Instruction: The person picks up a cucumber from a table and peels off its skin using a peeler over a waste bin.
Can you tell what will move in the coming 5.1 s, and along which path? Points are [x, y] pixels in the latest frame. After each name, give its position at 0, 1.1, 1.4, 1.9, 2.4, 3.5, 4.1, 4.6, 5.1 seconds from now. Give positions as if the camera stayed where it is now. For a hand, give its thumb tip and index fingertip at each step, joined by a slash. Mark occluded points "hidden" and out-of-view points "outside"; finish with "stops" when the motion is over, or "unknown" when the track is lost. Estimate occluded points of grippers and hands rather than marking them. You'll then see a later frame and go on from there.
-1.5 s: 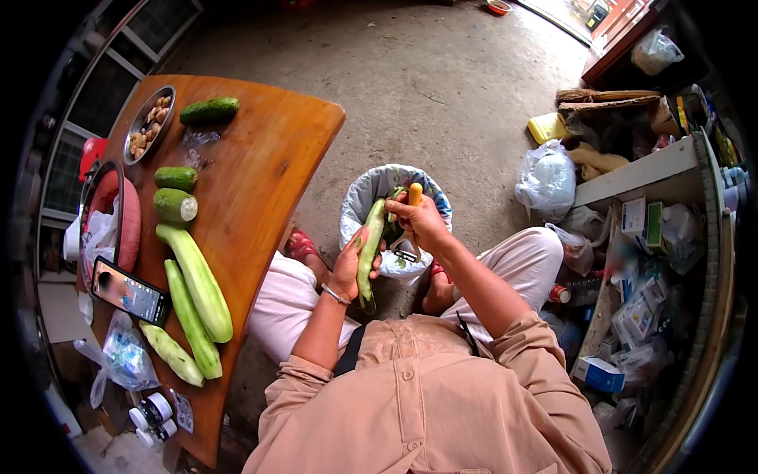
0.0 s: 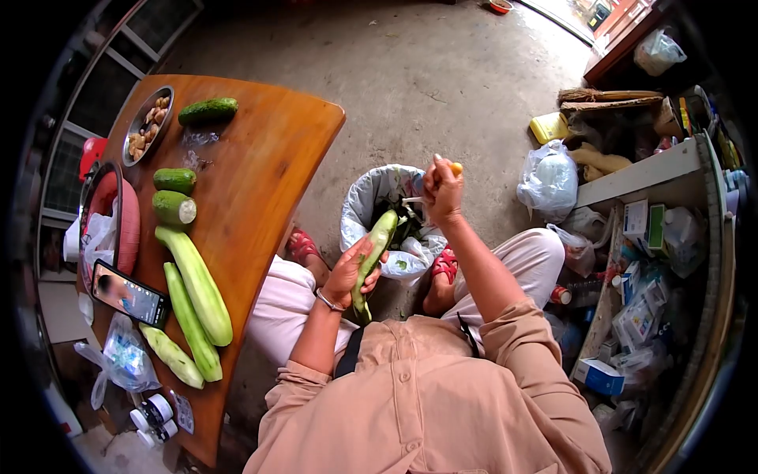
long pale green cucumber: [371, 257] [366, 270] [368, 265] [370, 263] [367, 264] [373, 233] [348, 238] [386, 246] [374, 263]
orange-handled peeler: [434, 193] [396, 231] [401, 223] [413, 205] [414, 207] [420, 222] [416, 238] [426, 235] [422, 232]
left hand: [368, 243]/[382, 239] [362, 233]/[382, 246] [365, 234]/[384, 243] [365, 236]/[382, 246] [363, 236]/[381, 245] [381, 247]/[369, 222] [346, 236]/[344, 218] [382, 275]/[386, 228] [364, 237]/[383, 238]
right hand: [438, 156]/[440, 175] [394, 188]/[402, 211] [404, 177]/[408, 201] [421, 161]/[424, 184] [424, 164]/[425, 185] [397, 211]/[391, 205] [396, 225]/[398, 229] [414, 208]/[416, 199] [415, 196]/[409, 195]

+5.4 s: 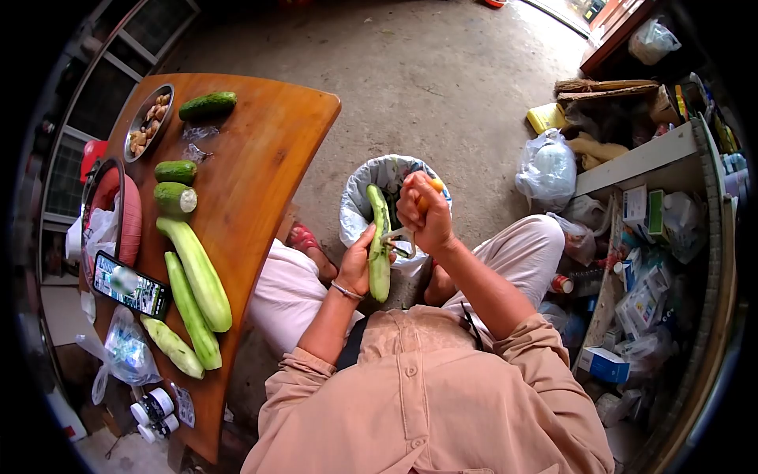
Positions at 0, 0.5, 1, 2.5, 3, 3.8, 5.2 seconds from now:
orange-handled peeler: [411, 220] [404, 216] [399, 220] [430, 171] [427, 170] [416, 182] [424, 189]
left hand: [369, 226]/[386, 228] [376, 231]/[394, 231] [373, 230]/[390, 232] [369, 210]/[385, 211] [374, 225]/[390, 225] [378, 229]/[391, 234] [373, 214]/[390, 217]
right hand: [421, 175]/[410, 184] [407, 172]/[398, 183] [399, 179]/[394, 191] [446, 132]/[437, 139] [444, 131]/[435, 137] [424, 143]/[418, 152] [425, 151]/[422, 164]

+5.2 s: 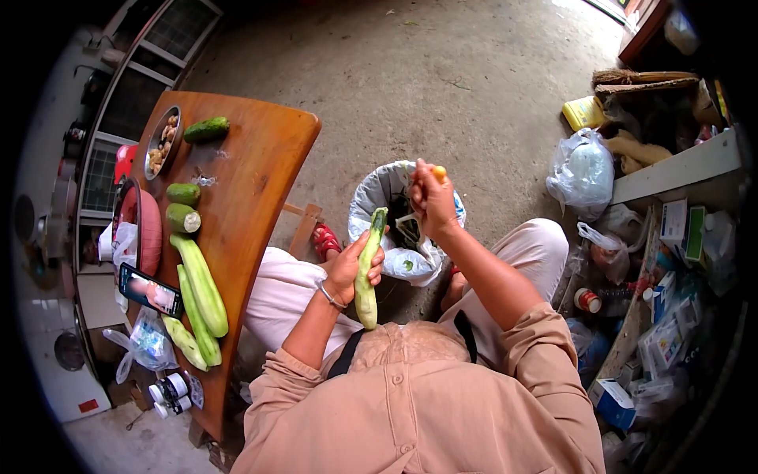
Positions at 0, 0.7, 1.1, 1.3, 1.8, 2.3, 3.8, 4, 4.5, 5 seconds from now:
orange-handled peeler: [420, 205] [416, 201] [423, 196] [405, 209] [409, 205] [415, 200] [424, 195] [416, 200] [425, 194] [428, 196]
left hand: [366, 232]/[387, 233] [370, 235]/[378, 246] [380, 247]/[384, 250] [384, 244]/[388, 244] [373, 235]/[380, 241] [371, 237]/[393, 242] [374, 230]/[380, 234] [372, 229]/[387, 233] [380, 236]/[383, 238] [381, 236]/[385, 230]
right hand: [421, 163]/[419, 178] [429, 154]/[429, 179] [437, 154]/[435, 174] [412, 166]/[413, 185] [418, 162]/[419, 182] [425, 158]/[425, 178] [444, 151]/[437, 168] [429, 157]/[424, 174] [434, 152]/[433, 169] [442, 154]/[438, 172]

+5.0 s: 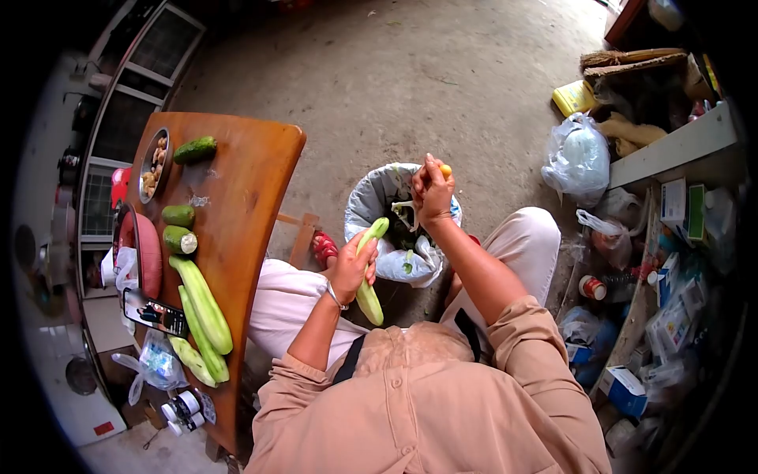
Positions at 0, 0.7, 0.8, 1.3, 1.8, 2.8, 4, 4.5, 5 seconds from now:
long pale green cucumber: [365, 273] [361, 269] [361, 263] [361, 265] [367, 237] [370, 272] [371, 273] [374, 271] [375, 268]
orange-handled peeler: [420, 198] [419, 199] [412, 209] [390, 226] [421, 196] [414, 205] [412, 205] [407, 209] [414, 206]
left hand: [376, 242]/[381, 235] [363, 235]/[370, 229] [362, 233]/[367, 226] [363, 232]/[380, 233] [377, 238]/[374, 226] [380, 244]/[389, 239] [368, 238]/[385, 257] [379, 238]/[398, 251] [388, 252]/[396, 248]
right hand: [431, 154]/[429, 173] [415, 157]/[410, 171] [392, 175]/[390, 186] [368, 224]/[362, 216] [426, 152]/[416, 152] [427, 161]/[418, 159] [424, 161]/[415, 160] [416, 162]/[407, 162] [421, 163]/[413, 163]

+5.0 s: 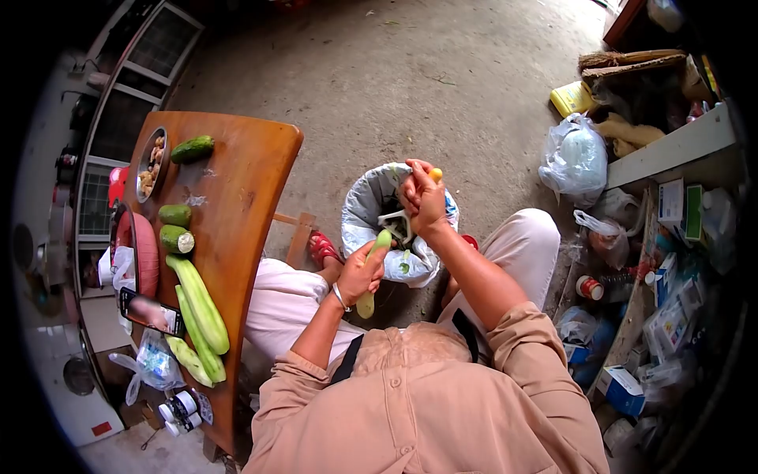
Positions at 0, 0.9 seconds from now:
left hand: [385, 252]/[393, 247] [357, 237]/[361, 238]

